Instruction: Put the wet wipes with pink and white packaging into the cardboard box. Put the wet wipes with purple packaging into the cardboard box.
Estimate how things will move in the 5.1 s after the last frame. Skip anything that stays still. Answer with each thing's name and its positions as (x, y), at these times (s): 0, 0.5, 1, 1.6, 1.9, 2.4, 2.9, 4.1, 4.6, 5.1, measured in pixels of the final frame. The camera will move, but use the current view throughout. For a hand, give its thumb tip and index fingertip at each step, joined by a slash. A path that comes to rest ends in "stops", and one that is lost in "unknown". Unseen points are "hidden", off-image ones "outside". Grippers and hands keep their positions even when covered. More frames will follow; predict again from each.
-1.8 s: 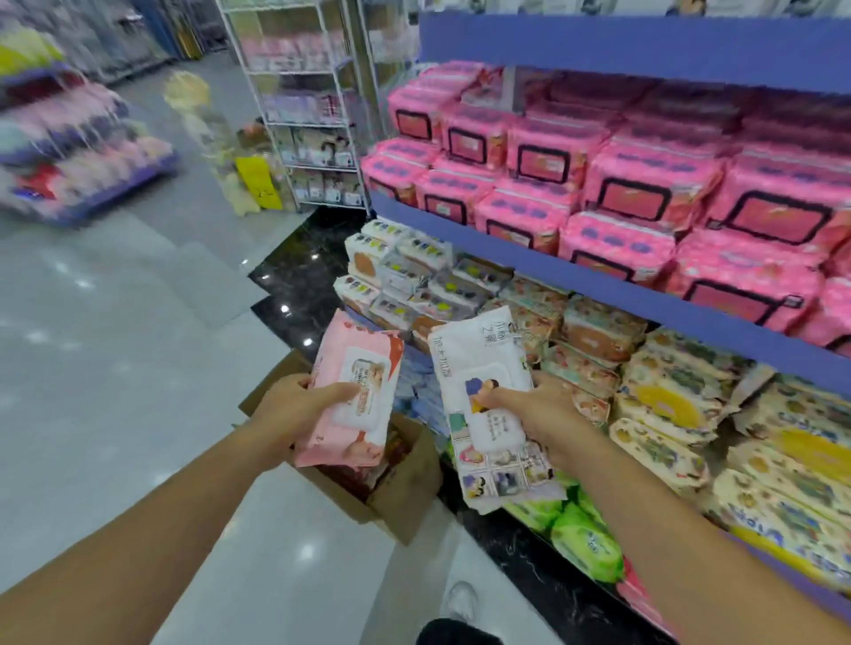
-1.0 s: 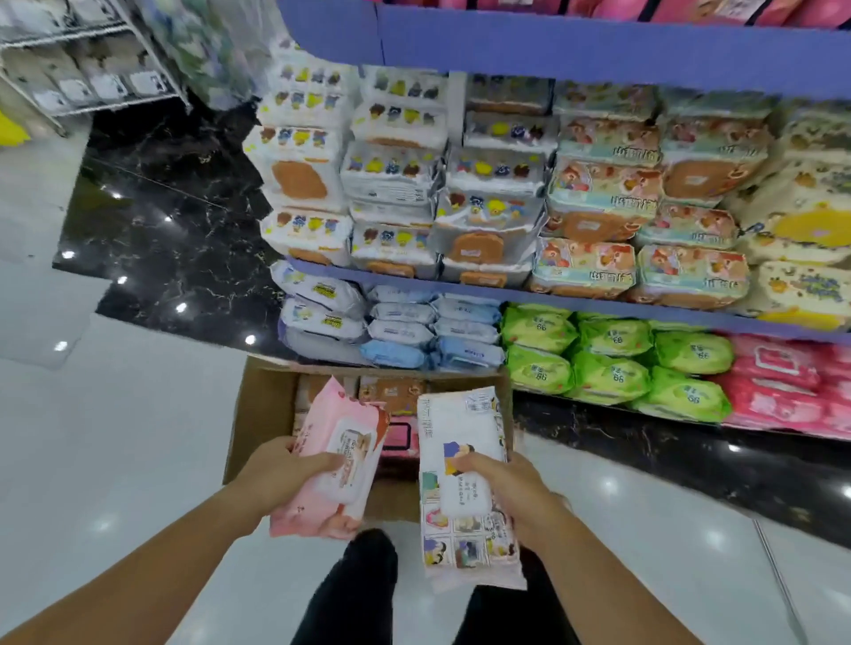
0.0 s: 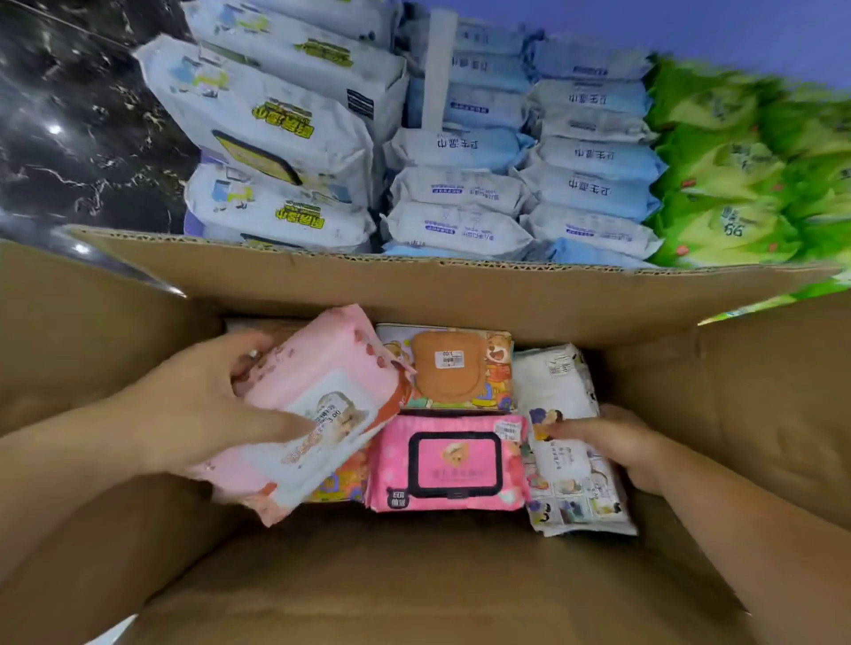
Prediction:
light pink wet wipes pack: (306, 412) (325, 383) (316, 366) (295, 368) stops
white wet wipes pack: (569, 442) (556, 440) (552, 438) (560, 428) stops
left hand: (317, 444)/(299, 366) (320, 440)/(312, 332) (290, 426)/(289, 318) (389, 296)/(356, 305) unknown
right hand: (540, 432)/(545, 421) (543, 412)/(558, 419) (551, 403)/(566, 410) (719, 352)/(666, 338) unknown

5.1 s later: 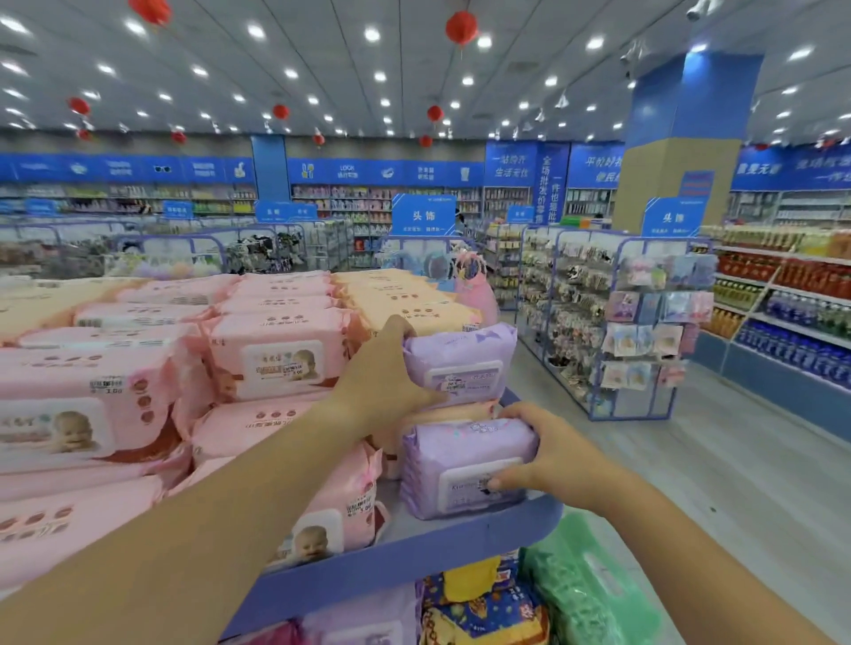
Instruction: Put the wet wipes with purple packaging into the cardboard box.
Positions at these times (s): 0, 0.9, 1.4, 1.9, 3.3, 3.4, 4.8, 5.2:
right hand: (490, 488)/(491, 426) outside unknown

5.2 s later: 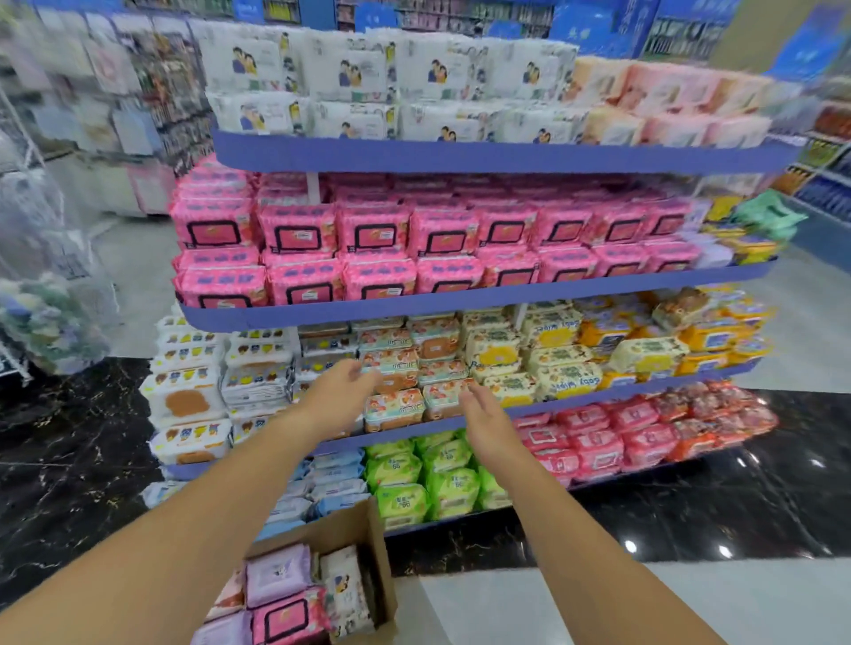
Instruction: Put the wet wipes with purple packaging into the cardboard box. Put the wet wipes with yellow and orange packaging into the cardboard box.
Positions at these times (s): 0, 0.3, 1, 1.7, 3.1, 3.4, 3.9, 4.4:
yellow baby wipes pack: (648, 354) (648, 354) (648, 354) (655, 349) (570, 339) (530, 397) (335, 625) (213, 633)
orange cartoon wet wipes pack: (681, 309) (681, 309) (681, 309) (681, 309) (621, 324) (573, 350) (431, 501) (312, 568)
left hand: (388, 361)/(370, 351) (590, 332)/(557, 324) (734, 275)/(708, 273) (680, 334)/(651, 329) (622, 319)/(577, 341) (584, 384)/(552, 402) (386, 608)/(355, 631) (226, 622)/(208, 636)
right hand: (470, 383)/(477, 377) (665, 356)/(652, 353) (822, 291)/(817, 294) (722, 303)/(715, 300) (638, 331)/(618, 310) (594, 364)/(561, 335) (448, 519)/(418, 466) (305, 585)/(309, 531)

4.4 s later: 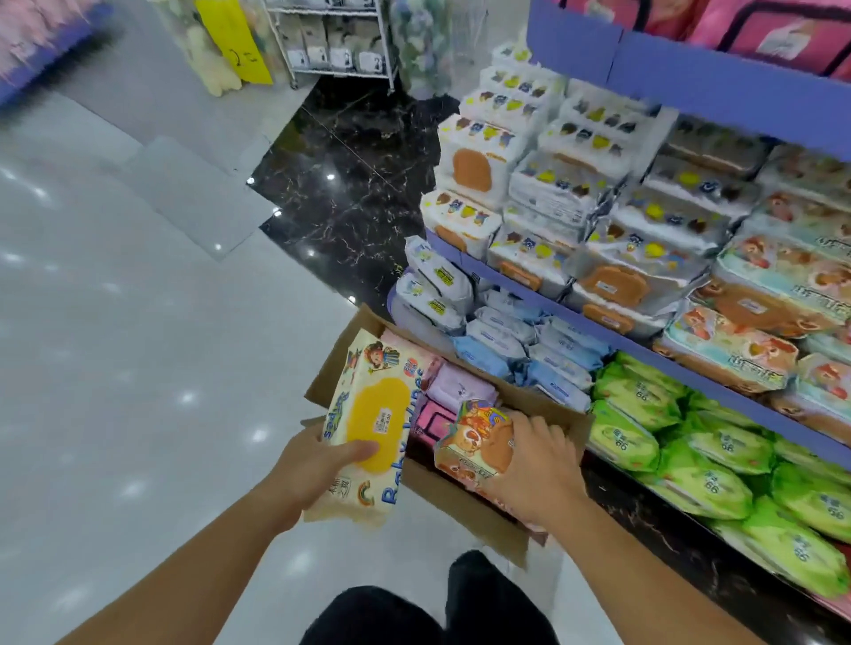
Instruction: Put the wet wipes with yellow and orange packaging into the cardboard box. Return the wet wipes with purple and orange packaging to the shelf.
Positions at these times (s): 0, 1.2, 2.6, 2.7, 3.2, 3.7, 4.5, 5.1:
yellow baby wipes pack: (372, 423) (387, 396) (503, 451) stops
orange cartoon wet wipes pack: (481, 450) (436, 418) (440, 423) stops
left hand: (377, 440)/(362, 430) (381, 403)/(385, 397) (444, 369)/(449, 376) (445, 366)/(451, 375) (486, 322)/(485, 334) (533, 103)/(558, 144) unknown
right hand: (462, 471)/(502, 412) (423, 430)/(448, 399) (510, 438)/(514, 438) (516, 439)/(516, 443) (555, 400)/(546, 405) (661, 313)/(690, 337) unknown

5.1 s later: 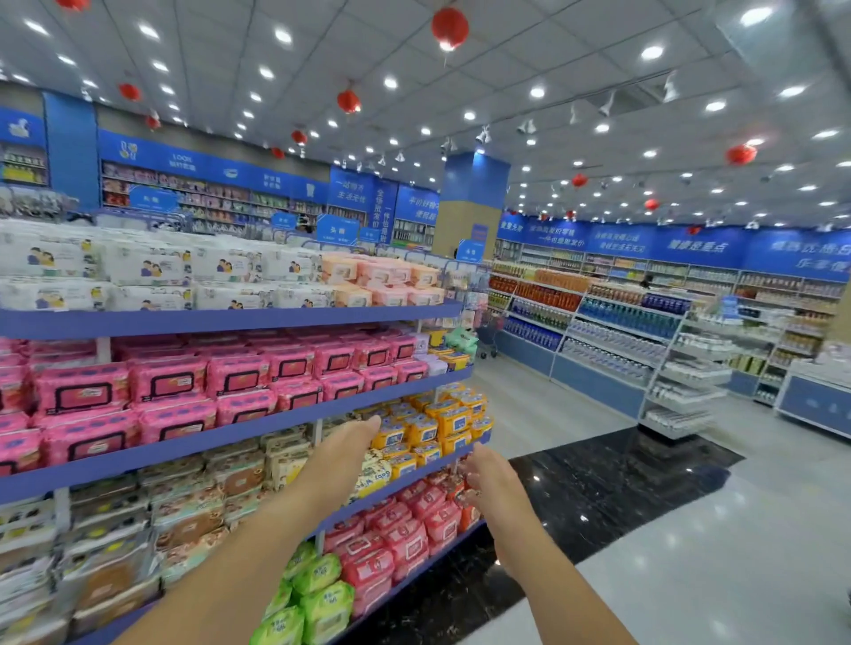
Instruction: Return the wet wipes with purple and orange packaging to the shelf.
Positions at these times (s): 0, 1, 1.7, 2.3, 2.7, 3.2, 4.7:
left hand: (379, 412)/(375, 417) (398, 352)/(385, 362) (409, 436)/(398, 448) (69, 611)/(58, 642) outside outside outside
right hand: (466, 437)/(460, 440) (463, 359)/(456, 365) (459, 439)/(451, 448) (219, 548)/(217, 560) outside outside outside

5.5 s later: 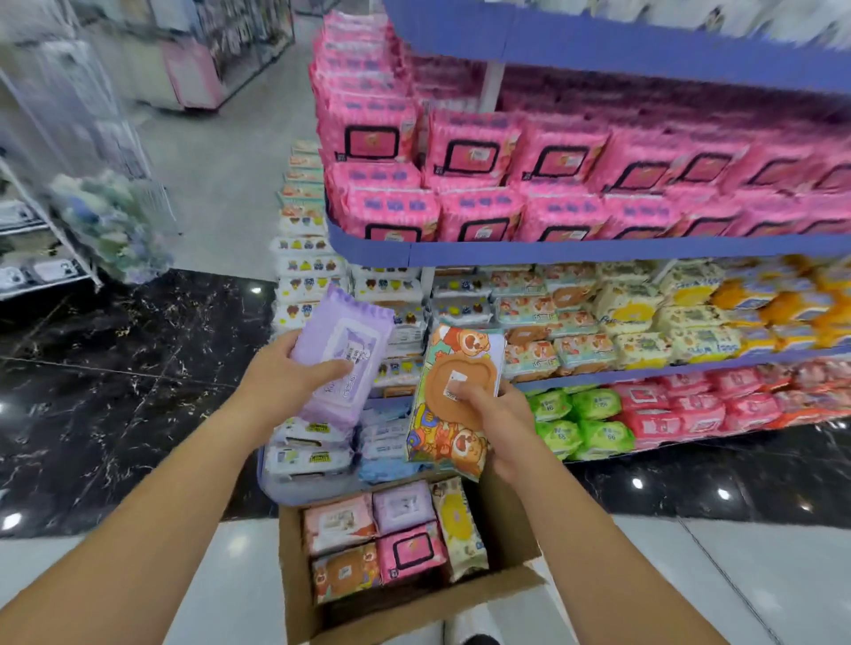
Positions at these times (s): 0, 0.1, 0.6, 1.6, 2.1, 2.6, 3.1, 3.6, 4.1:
purple wet wipes pack: (340, 355) (340, 344) (308, 377) (353, 382) (548, 307) outside outside outside outside
orange cartoon wet wipes pack: (456, 396) (457, 383) (411, 344) (397, 339) (462, 331) hidden hidden hidden hidden
left hand: (351, 363)/(335, 342) (349, 353)/(332, 331) (313, 392)/(294, 370) (358, 387)/(338, 363) (572, 277)/(542, 244) outside outside outside outside
right hand: (444, 388)/(460, 378) (445, 379)/(463, 363) (403, 362)/(407, 316) (395, 354)/(392, 343) (581, 304)/(565, 301) outside outside outside outside

